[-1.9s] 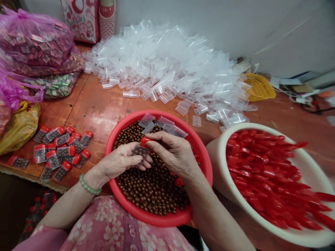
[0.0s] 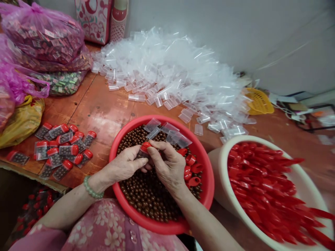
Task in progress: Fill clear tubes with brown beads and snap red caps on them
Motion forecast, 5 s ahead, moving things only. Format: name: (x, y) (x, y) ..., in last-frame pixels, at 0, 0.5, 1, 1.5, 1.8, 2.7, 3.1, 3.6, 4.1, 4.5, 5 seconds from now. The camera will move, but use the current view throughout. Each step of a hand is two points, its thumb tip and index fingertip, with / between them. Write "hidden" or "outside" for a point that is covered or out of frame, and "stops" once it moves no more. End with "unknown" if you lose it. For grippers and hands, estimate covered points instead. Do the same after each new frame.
clear plastic tube: (143, 153) (142, 153) (142, 155) (137, 162) (130, 160) hidden hidden hidden hidden hidden hidden
red plastic cap: (146, 146) (147, 147) (145, 149) (138, 152) (130, 153) hidden hidden hidden hidden hidden hidden
clear plastic tube: (152, 125) (152, 125) (152, 125) (152, 125) (152, 125) (147, 122) hidden hidden hidden (141, 160) (141, 164)
clear plastic tube: (153, 133) (153, 133) (153, 133) (153, 133) (153, 133) (153, 132) (157, 139) (153, 146) (157, 161) (153, 162) (156, 163)
left hand: (152, 162)/(155, 159) (155, 161)/(153, 158) (155, 161)/(155, 159) (140, 142)/(149, 151) (128, 150)/(134, 151) (140, 128)/(143, 126) (146, 129)/(146, 130) (147, 146)/(155, 146) (145, 151)/(142, 153) (143, 164)/(141, 159) (140, 151)/(136, 154)
right hand: (150, 149)/(148, 145) (144, 156)/(146, 147) (136, 162)/(141, 142) (131, 163)/(136, 145) (132, 162)/(129, 148) (148, 136)/(151, 130) (153, 145)/(153, 137) (151, 148)/(153, 149) (157, 166)/(153, 158) (162, 168)/(150, 162) (154, 151)/(147, 150)

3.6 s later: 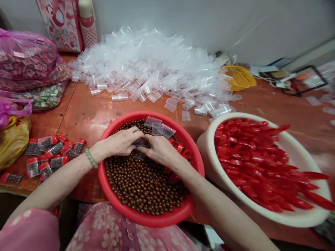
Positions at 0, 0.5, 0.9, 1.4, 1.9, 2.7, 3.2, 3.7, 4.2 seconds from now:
clear plastic tube: hidden hidden (133, 158) (132, 163) (132, 167) (129, 157) (132, 164) (134, 172) (133, 157)
clear plastic tube: (140, 143) (145, 157) (143, 159) (145, 159) (148, 160) (142, 158) (139, 157) (140, 156) hidden
left hand: (133, 144)/(141, 143) (131, 150)/(130, 152) (132, 163)/(131, 159) (127, 151)/(125, 155) (130, 174)/(131, 168) (130, 165)/(132, 157) (125, 164)/(126, 165) (132, 176)/(137, 175) (135, 166)/(141, 157)
right hand: (138, 146)/(140, 146) (145, 162)/(141, 156) (152, 163)/(140, 160) (141, 148)/(136, 148) (150, 173)/(138, 163) (144, 164)/(132, 158) (143, 161)/(133, 157) (144, 156)/(136, 155) (138, 152)/(135, 157)

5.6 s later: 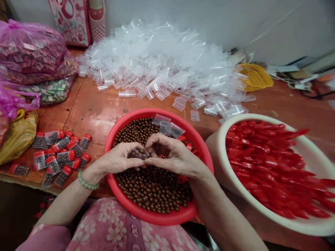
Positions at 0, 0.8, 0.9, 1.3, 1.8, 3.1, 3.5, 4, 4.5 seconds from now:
clear plastic tube: (139, 153) (129, 144) (134, 146) (132, 146) (140, 151) (131, 147) (126, 146) (130, 149) (132, 150)
red plastic cap: hidden (172, 149) (172, 149) (172, 149) (173, 152) (164, 157) (143, 165) (142, 169) (152, 157)
left hand: (148, 166)/(147, 159) (140, 143)/(140, 140) (138, 140)/(142, 145) (140, 145)/(142, 148) (147, 148)/(146, 152) (147, 152)/(143, 144) (144, 154)/(142, 143) (147, 160)/(144, 141) (132, 163)/(144, 141)
right hand: (145, 160)/(147, 152) (146, 180)/(147, 174) (154, 172)/(154, 168) (175, 140)/(174, 138) (167, 150)/(162, 148) (167, 151)/(160, 149) (148, 166)/(150, 161) (145, 158)/(145, 152) (154, 145)/(156, 138)

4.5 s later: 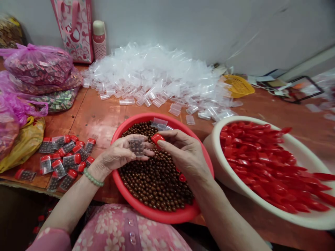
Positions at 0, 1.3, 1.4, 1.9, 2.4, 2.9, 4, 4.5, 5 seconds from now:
red plastic cap: (158, 139) (139, 139) (137, 138) (136, 139) (138, 141) (137, 142) (134, 140) (138, 143) (135, 143)
left hand: (138, 158)/(147, 139) (148, 154)/(150, 154) (148, 153)/(148, 152) (147, 149)/(147, 150) (148, 150)/(147, 152) (152, 153)/(148, 154) (135, 133)/(150, 144) (136, 135)/(141, 144) (133, 131)/(140, 142)
right hand: (157, 141)/(158, 136) (140, 140)/(142, 139) (140, 140)/(141, 139) (135, 155)/(136, 141) (136, 152)/(134, 138) (142, 146)/(138, 144) (132, 155)/(131, 134) (135, 156)/(132, 138) (134, 155)/(128, 135)

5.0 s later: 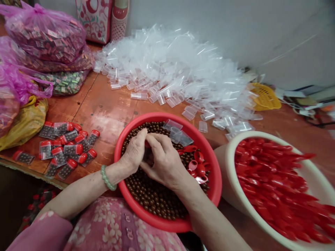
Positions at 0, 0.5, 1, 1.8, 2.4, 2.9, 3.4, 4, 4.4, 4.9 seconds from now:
clear plastic tube: (147, 153) (145, 157) (113, 146) (73, 133) stops
red plastic cap: (147, 144) (146, 145) (137, 147) (79, 126) stops
clear plastic tube: hidden hidden (149, 160) (152, 154) (147, 145) (151, 146) (153, 151) (150, 146) (151, 145) (152, 150)
clear plastic tube: (185, 140) (185, 140) (185, 140) (185, 140) (186, 137) (187, 135) (178, 151) (172, 152) (175, 153) (180, 153)
left hand: (145, 130)/(152, 143) (146, 135)/(154, 147) (128, 139)/(133, 136) (129, 145)/(128, 132) (154, 152)/(155, 147) (157, 153)/(158, 149) (161, 161)/(162, 152) (156, 153)/(157, 147) (162, 156)/(159, 146) (158, 164)/(162, 148)
right hand: (143, 156)/(142, 134) (141, 163)/(144, 138) (141, 164)/(144, 140) (150, 156)/(147, 154) (184, 138)/(181, 131) (187, 138)/(186, 134) (179, 154)/(174, 145) (166, 142)/(167, 136) (163, 141)/(161, 133) (178, 147)/(167, 141)

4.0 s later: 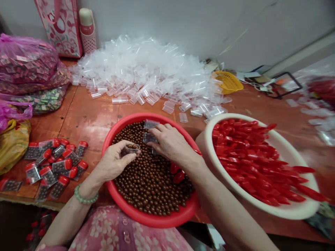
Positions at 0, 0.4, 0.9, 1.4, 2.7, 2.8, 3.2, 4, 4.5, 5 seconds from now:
clear plastic tube: (131, 150) (131, 149) (132, 154) (134, 152) (130, 152) (130, 153) (135, 156) (136, 158) (135, 155) (134, 158)
clear plastic tube: (157, 151) (157, 151) (158, 151) (152, 137) stops
red plastic cap: hidden hidden hidden hidden (144, 162) (144, 162) (149, 156) (144, 153) (141, 148) (133, 151)
left hand: (138, 156)/(139, 150) (142, 158)/(139, 149) (139, 167)/(142, 150) (136, 164)/(143, 147) (145, 164)/(138, 153) (145, 164)/(138, 153) (144, 165)/(143, 159) (142, 165)/(144, 162) (144, 165)/(144, 158) (144, 165)/(148, 159)
right hand: (150, 142)/(150, 136) (146, 142)/(144, 134) (156, 146)/(147, 142) (177, 173)/(171, 173) (145, 152)/(144, 151) (144, 153)/(143, 156) (150, 159)/(144, 150) (147, 157)/(141, 152) (144, 151)/(141, 145) (137, 157)/(134, 151)

